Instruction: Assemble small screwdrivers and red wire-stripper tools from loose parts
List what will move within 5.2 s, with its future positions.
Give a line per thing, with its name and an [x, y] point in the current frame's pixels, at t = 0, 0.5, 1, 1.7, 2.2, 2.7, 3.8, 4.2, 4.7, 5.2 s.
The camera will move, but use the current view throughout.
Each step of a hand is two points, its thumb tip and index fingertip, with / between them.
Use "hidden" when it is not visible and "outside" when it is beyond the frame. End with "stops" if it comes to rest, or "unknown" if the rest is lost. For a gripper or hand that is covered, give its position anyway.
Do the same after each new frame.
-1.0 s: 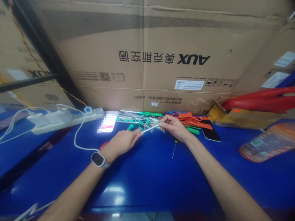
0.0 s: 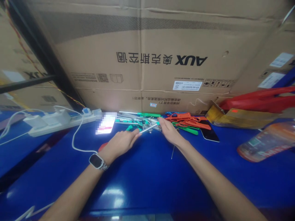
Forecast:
red-handled tool with long metal tube: [135, 134] [137, 134] [140, 134] [142, 132] [145, 131] [139, 122] [129, 122] [132, 124] [139, 125] [144, 132]
small green plastic collar: [158, 123] [150, 129] [141, 134] [143, 131] [141, 124] [139, 117] [125, 120] [128, 118] [140, 122] [145, 132]
left hand: [141, 135]/[137, 137] [142, 135]/[139, 136] [141, 137]/[140, 133] [139, 137]/[138, 137] [146, 138]/[143, 143] [143, 124]/[146, 132] [138, 125]/[140, 124] [134, 120]/[140, 124] [145, 127]/[141, 135] [147, 136]/[146, 138]
right hand: [159, 117]/[161, 127] [152, 120]/[157, 128] [140, 131]/[145, 131] [143, 127]/[146, 129] [142, 128]/[146, 131] [141, 129]/[144, 129] [143, 135]/[145, 136] [139, 137]/[143, 140] [145, 128]/[148, 130] [143, 127]/[147, 130]

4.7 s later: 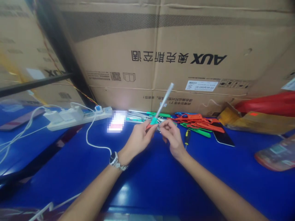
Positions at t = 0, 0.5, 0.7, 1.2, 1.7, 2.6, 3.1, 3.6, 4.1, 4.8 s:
red-handled tool with long metal tube: [153, 124] [157, 132] [158, 129] [147, 122] [139, 143] [142, 145] [140, 145] [135, 147] stops
black and yellow screwdriver: [187, 142] [187, 142] [187, 142] [187, 142] [187, 142] [188, 143] [176, 125] [164, 120] [168, 120] [176, 121]
small green plastic collar: [154, 121] [159, 132] [159, 128] [142, 116] hidden hidden hidden hidden hidden hidden
left hand: [159, 127]/[154, 134] [160, 136]/[159, 138] [163, 130]/[159, 134] [145, 115]/[154, 122] [156, 148]/[158, 141] [171, 135]/[170, 135] [165, 143]/[162, 141] [160, 146]/[157, 143] [160, 146]/[158, 142] [159, 136]/[155, 135]
right hand: [160, 127]/[161, 129] [158, 126]/[160, 130] [160, 126]/[161, 128] [154, 137]/[151, 138] [160, 143]/[155, 139] [185, 139]/[189, 147] [173, 121]/[173, 129] [160, 120]/[162, 118] [163, 118]/[165, 118] [170, 120]/[173, 120]

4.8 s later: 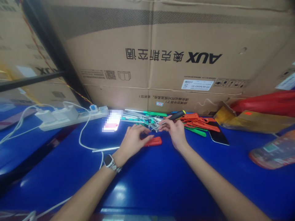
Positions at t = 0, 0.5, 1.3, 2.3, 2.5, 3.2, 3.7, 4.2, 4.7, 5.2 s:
black and yellow screwdriver: [170, 120] [168, 122] [171, 121] [163, 123] [164, 123] [164, 124] [162, 125] [163, 126] [164, 125] [168, 125]
left hand: [153, 136]/[150, 134] [150, 134]/[150, 136] [165, 148]/[158, 134] [166, 146]/[157, 135] [165, 146]/[158, 135] [166, 146]/[158, 137] [165, 145]/[157, 137] [158, 137]/[156, 135] [170, 124]/[168, 121] [157, 140]/[156, 133]
right hand: [165, 119]/[167, 119] [163, 120]/[166, 120] [165, 118]/[167, 118] [158, 124]/[160, 123] [157, 125]/[158, 121] [156, 131]/[164, 130] [158, 132]/[161, 132] [158, 130]/[163, 133] [161, 132]/[162, 130] [162, 122]/[162, 120]

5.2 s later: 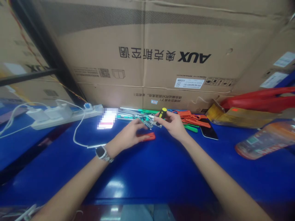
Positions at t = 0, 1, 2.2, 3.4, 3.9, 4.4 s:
red-handled tool with long metal tube: [125, 142] [125, 139] [126, 132] [125, 137] [123, 139] [123, 140]
black and yellow screwdriver: [159, 121] [158, 118] [163, 130] [155, 135] [161, 120] [156, 121]
left hand: [150, 136]/[150, 129] [146, 135]/[144, 134] [144, 133]/[145, 130] [139, 139]/[141, 139] [153, 140]/[151, 128] [153, 140]/[152, 128]
right hand: [154, 118]/[155, 117] [155, 119]/[152, 120] [153, 121]/[160, 132] [149, 136]/[148, 135] [159, 117]/[158, 117] [154, 119]/[155, 119]

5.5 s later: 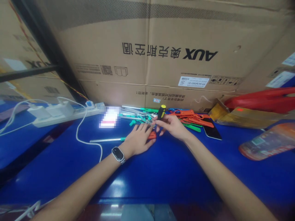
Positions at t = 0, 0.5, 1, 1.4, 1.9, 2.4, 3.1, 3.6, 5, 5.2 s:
red-handled tool with long metal tube: [125, 139] [126, 139] [125, 138] [126, 139] [126, 139] [127, 138] [129, 137] [129, 132] [133, 131] [133, 130]
black and yellow screwdriver: [159, 120] [158, 119] [157, 119] [159, 119] [156, 120] [163, 117] [168, 141] [169, 144] stops
left hand: [156, 140]/[155, 129] [156, 139]/[155, 129] [156, 140]/[154, 130] [156, 140]/[154, 128] [156, 140]/[154, 128] [157, 141]/[155, 127] [138, 140]/[138, 136] [141, 135]/[140, 131] [145, 136]/[142, 135] [144, 134]/[143, 131]
right hand: [156, 122]/[154, 121] [156, 119]/[153, 118] [152, 119]/[153, 117] [151, 118]/[158, 118] [152, 123]/[155, 122] [155, 115]/[163, 117] [161, 135]/[167, 136] [150, 133]/[148, 131] [149, 137]/[146, 134] [151, 136]/[147, 131]

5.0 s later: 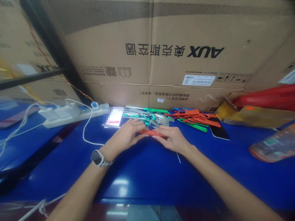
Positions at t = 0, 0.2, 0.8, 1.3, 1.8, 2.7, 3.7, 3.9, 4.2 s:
red-handled tool with long metal tube: [138, 131] [138, 130] [140, 130] [143, 117] [144, 107] stops
small green plastic collar: hidden hidden hidden [141, 117] [142, 114] [143, 109] stops
left hand: [150, 136]/[147, 135] [149, 134]/[148, 131] [154, 135]/[156, 134] [146, 123]/[149, 114] [142, 106]/[146, 106] [141, 111]/[144, 109] [176, 119]/[178, 118] [177, 114]/[179, 111] [176, 111]/[177, 111]
right hand: [154, 137]/[150, 134] [156, 136]/[151, 131] [155, 137]/[154, 137] [160, 127]/[158, 125] [165, 110]/[160, 106] [162, 112]/[159, 108] [193, 125]/[187, 119] [197, 125]/[194, 118] [195, 125]/[192, 120]

